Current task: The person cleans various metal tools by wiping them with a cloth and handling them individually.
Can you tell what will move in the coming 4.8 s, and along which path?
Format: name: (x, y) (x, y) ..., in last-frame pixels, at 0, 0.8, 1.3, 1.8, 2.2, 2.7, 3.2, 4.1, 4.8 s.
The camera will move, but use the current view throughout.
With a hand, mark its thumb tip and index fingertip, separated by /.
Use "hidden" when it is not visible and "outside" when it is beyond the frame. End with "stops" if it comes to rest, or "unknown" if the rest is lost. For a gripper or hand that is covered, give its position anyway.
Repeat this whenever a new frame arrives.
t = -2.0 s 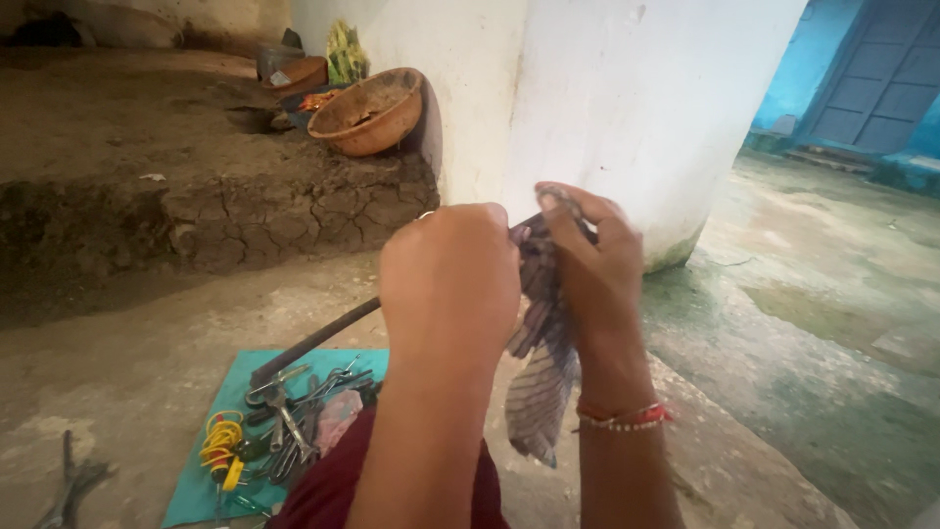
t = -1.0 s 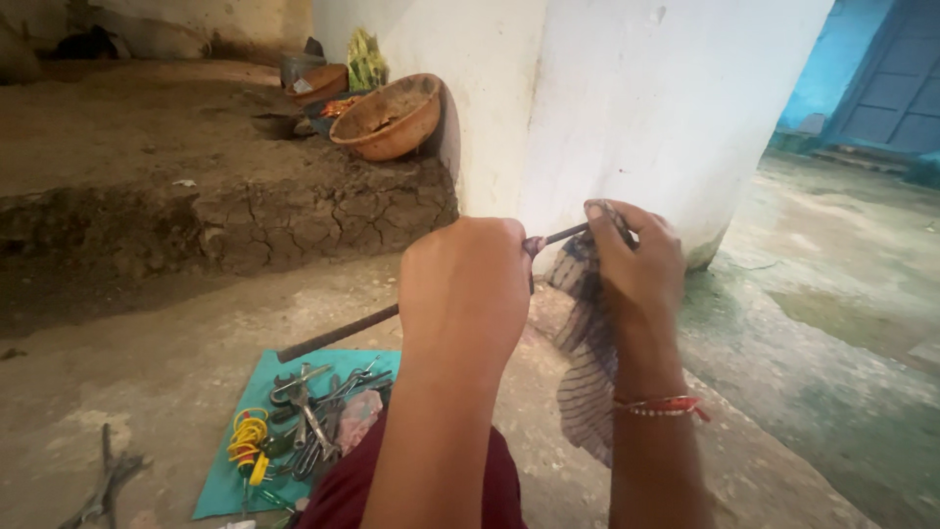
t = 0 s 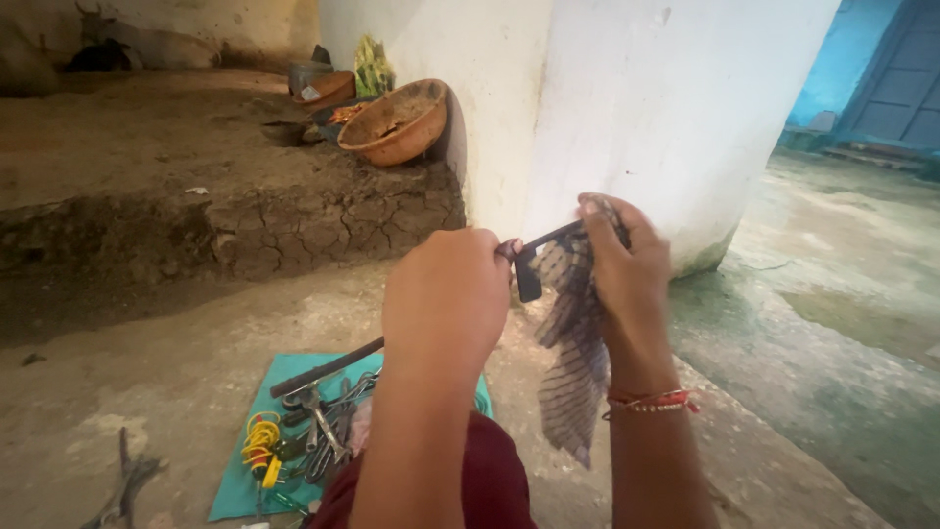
long thin dark metal rod: (448, 301) (463, 241) (282, 115) (252, 242) (274, 232) hidden hidden (273, 237) (270, 282)
grey checked cloth: (571, 331) (526, 319) (384, 310) (337, 311) (353, 322) (340, 327) (335, 319) (347, 316) (348, 333)
left hand: (507, 248)/(489, 270) (466, 242)/(466, 234) (274, 220)/(273, 210) (252, 250)/(256, 245) (259, 228)/(287, 251) (213, 217)/(262, 252) (160, 189)/(270, 238) (229, 234)/(294, 213) (234, 246)/(274, 209)
right hand: (593, 213)/(583, 205) (528, 200)/(526, 182) (257, 173)/(263, 154) (234, 189)/(245, 177) (278, 209)/(283, 195) (246, 232)/(248, 226) (251, 211)/(260, 200) (260, 206)/(270, 196) (235, 248)/(241, 236)

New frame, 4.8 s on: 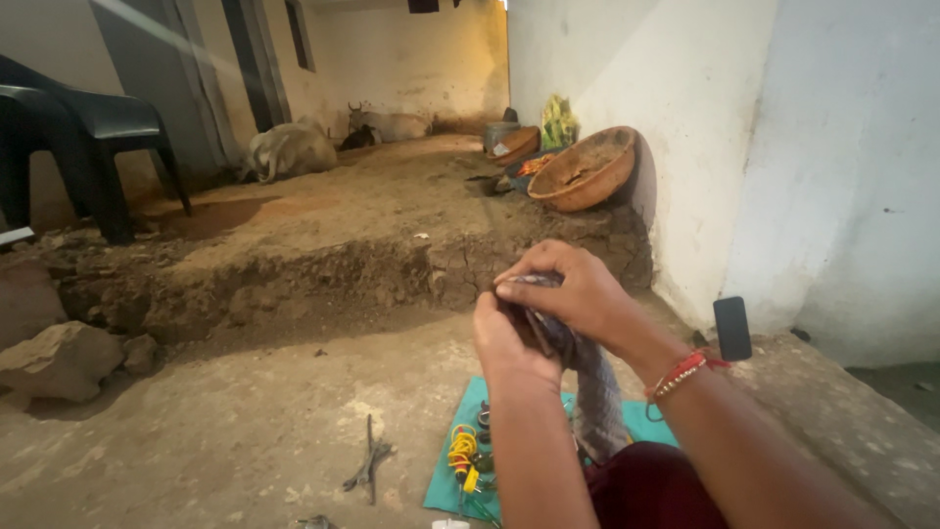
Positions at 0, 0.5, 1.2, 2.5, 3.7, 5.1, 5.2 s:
long thin dark metal rod: (520, 320) (492, 325) (493, 331) (438, 279) (451, 301) (446, 320) (443, 318)
grey checked cloth: (589, 370) (586, 389) (583, 389) (567, 390) (570, 397) (550, 367) (557, 366)
left hand: (491, 290)/(520, 263) (469, 312)/(474, 294) (461, 309)/(470, 290) (438, 277)/(448, 268) (448, 292)/(454, 281) (441, 308)/(446, 290) (448, 304)/(447, 286)
right hand: (509, 292)/(509, 283) (519, 348)/(511, 346) (524, 350)/(522, 352) (508, 340)/(493, 327) (511, 363)/(501, 357) (511, 278)/(513, 275) (517, 271)/(517, 270)

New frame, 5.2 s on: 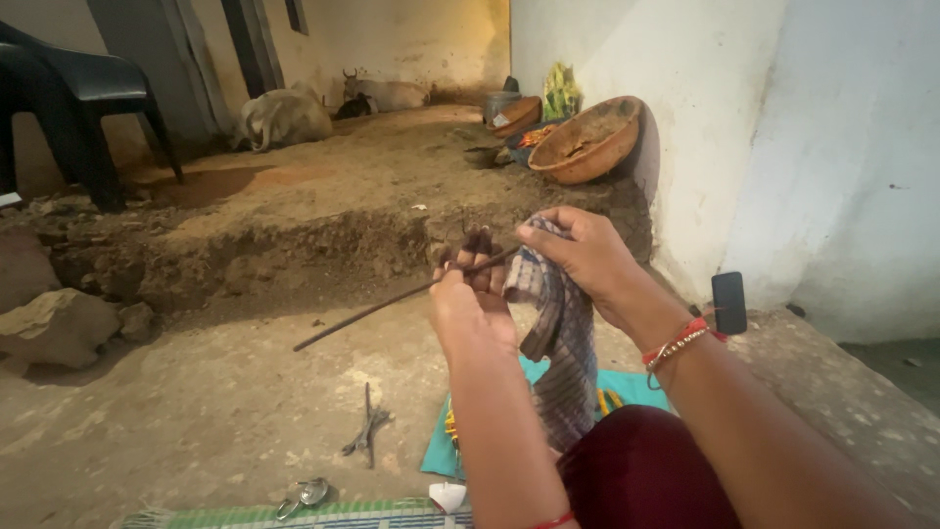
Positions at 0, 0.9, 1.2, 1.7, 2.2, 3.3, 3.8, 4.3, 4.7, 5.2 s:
long thin dark metal rod: (444, 281) (504, 253) (567, 182) hidden hidden (553, 258) (550, 265) (548, 264) (543, 263) (529, 248)
grey checked cloth: (561, 331) (551, 327) (582, 320) (572, 339) (576, 353) (593, 333) (585, 332) (589, 332) (593, 330) (582, 328)
left hand: (448, 267)/(448, 248) (479, 234)/(517, 250) (510, 211)/(536, 278) (532, 226)/(523, 263) (511, 227)/(509, 269) (555, 259)/(541, 261) (550, 268)/(541, 263) (544, 264)/(537, 262) (538, 262)/(533, 262) (524, 255)/(513, 246)
right hand: (523, 232)/(522, 231) (500, 247)/(520, 230) (536, 217)/(564, 212) (534, 233)/(549, 218) (515, 242)/(527, 226) (583, 213)/(602, 224) (587, 206)/(599, 223) (579, 208)/(596, 218) (564, 211)/(583, 215) (533, 210)/(556, 208)

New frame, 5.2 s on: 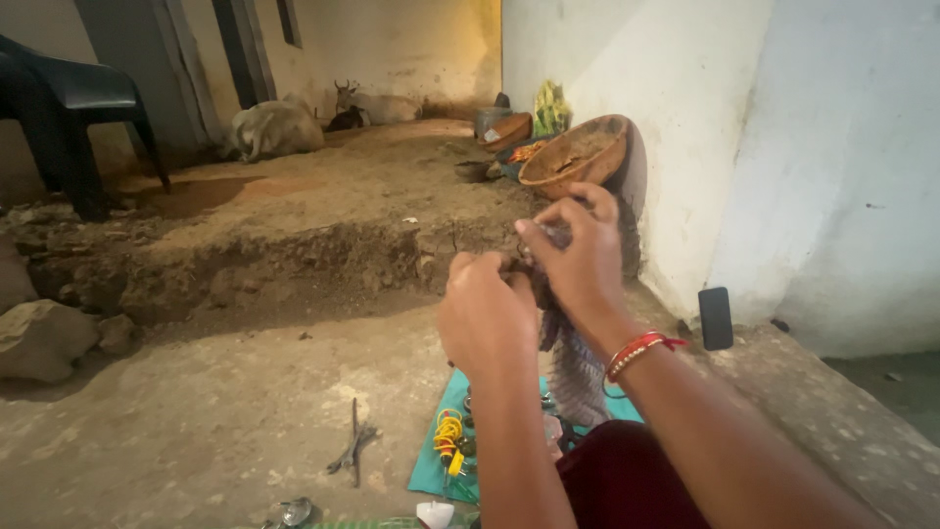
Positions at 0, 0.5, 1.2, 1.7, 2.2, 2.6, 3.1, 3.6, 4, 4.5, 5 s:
long thin dark metal rod: (517, 266) (546, 274) (522, 273) (524, 275) (532, 279) (519, 274) (520, 283) (518, 293) (469, 338) (446, 326) (447, 340)
grey checked cloth: (570, 345) (593, 337) (579, 344) (584, 339) (583, 341) (577, 348) (581, 341) (579, 344) (570, 339) (574, 344) (567, 338)
left hand: (513, 272)/(502, 263) (544, 278)/(538, 274) (520, 275)/(515, 265) (524, 278)/(519, 268) (522, 284)/(523, 273) (515, 273)/(516, 269) (520, 284)/(515, 278) (528, 292)/(524, 291) (527, 280)/(513, 277) (516, 268)/(499, 272) (511, 290)/(503, 288)
right hand: (521, 228)/(544, 227) (588, 215)/(607, 230) (534, 229)/(556, 230) (535, 230)/(559, 230) (563, 221)/(584, 224) (522, 236)/(545, 231) (556, 225)/(578, 229) (567, 224)/(587, 232) (538, 230)/(560, 231) (578, 234)/(585, 241) (536, 218)/(554, 224)

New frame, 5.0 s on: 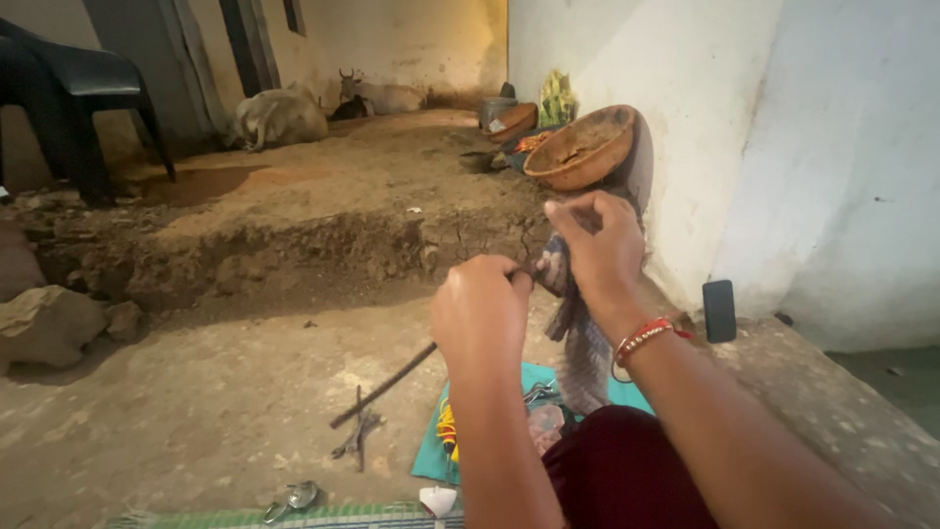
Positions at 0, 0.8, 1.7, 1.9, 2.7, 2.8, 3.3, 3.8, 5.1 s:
long thin dark metal rod: (458, 326) (449, 323) (465, 300) (460, 310) (475, 252) (473, 261) (496, 299) (449, 305) (436, 299)
grey checked cloth: (579, 326) (552, 333) (574, 322) (584, 325) (556, 342) (553, 341) (534, 355) (529, 372) (534, 378)
left hand: (524, 277)/(515, 276) (508, 265)/(497, 258) (524, 259)/(511, 244) (527, 248)/(515, 237) (458, 256)/(487, 237) (460, 256)/(482, 234) (421, 251)/(435, 240) (386, 285)/(385, 266) (391, 265)/(379, 244)
right hand: (550, 205)/(568, 212) (534, 227)/(531, 218) (562, 201)/(562, 193) (566, 197)/(568, 185) (494, 263)/(482, 237) (491, 265)/(483, 238) (487, 294)/(484, 280) (491, 328)/(473, 312) (495, 329)/(484, 321)

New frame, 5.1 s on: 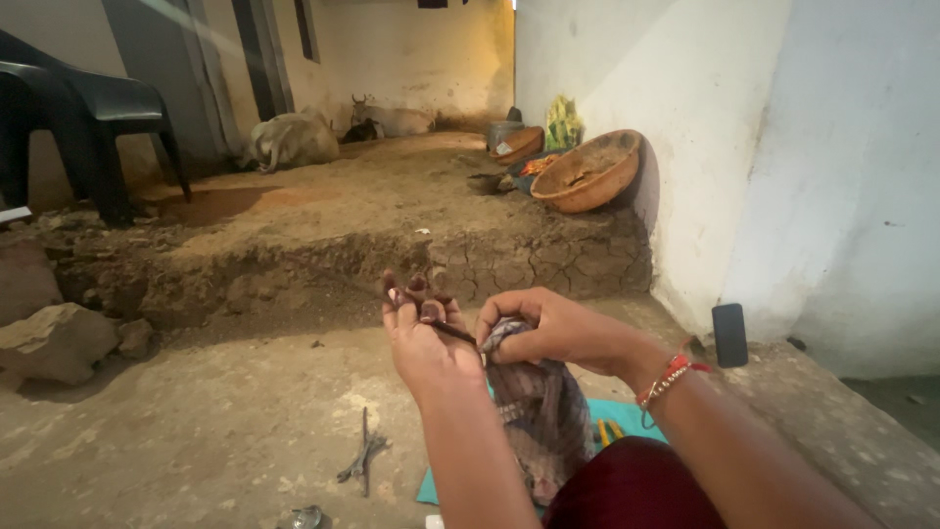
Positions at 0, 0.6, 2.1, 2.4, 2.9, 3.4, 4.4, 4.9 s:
long thin dark metal rod: (441, 326) (423, 291) (440, 313) (441, 326) (433, 319) (417, 269) (485, 287) hidden
grey checked cloth: (538, 407) (542, 402) (537, 402) (541, 408) (537, 377) (541, 391) (545, 370) (559, 371)
left hand: (397, 293)/(386, 272) (419, 280)/(415, 257) (423, 293)/(421, 276) (413, 310)/(416, 292) (424, 312)/(442, 296) (451, 292)/(427, 275) (445, 254)/(479, 286) (457, 254)/(488, 288)
right hand: (499, 358)/(488, 349) (503, 353)/(490, 343) (482, 349)/(477, 342) (492, 366)/(479, 355) (490, 322)/(489, 309) (495, 338)/(485, 323) (495, 293)/(504, 281) (501, 297)/(507, 280)

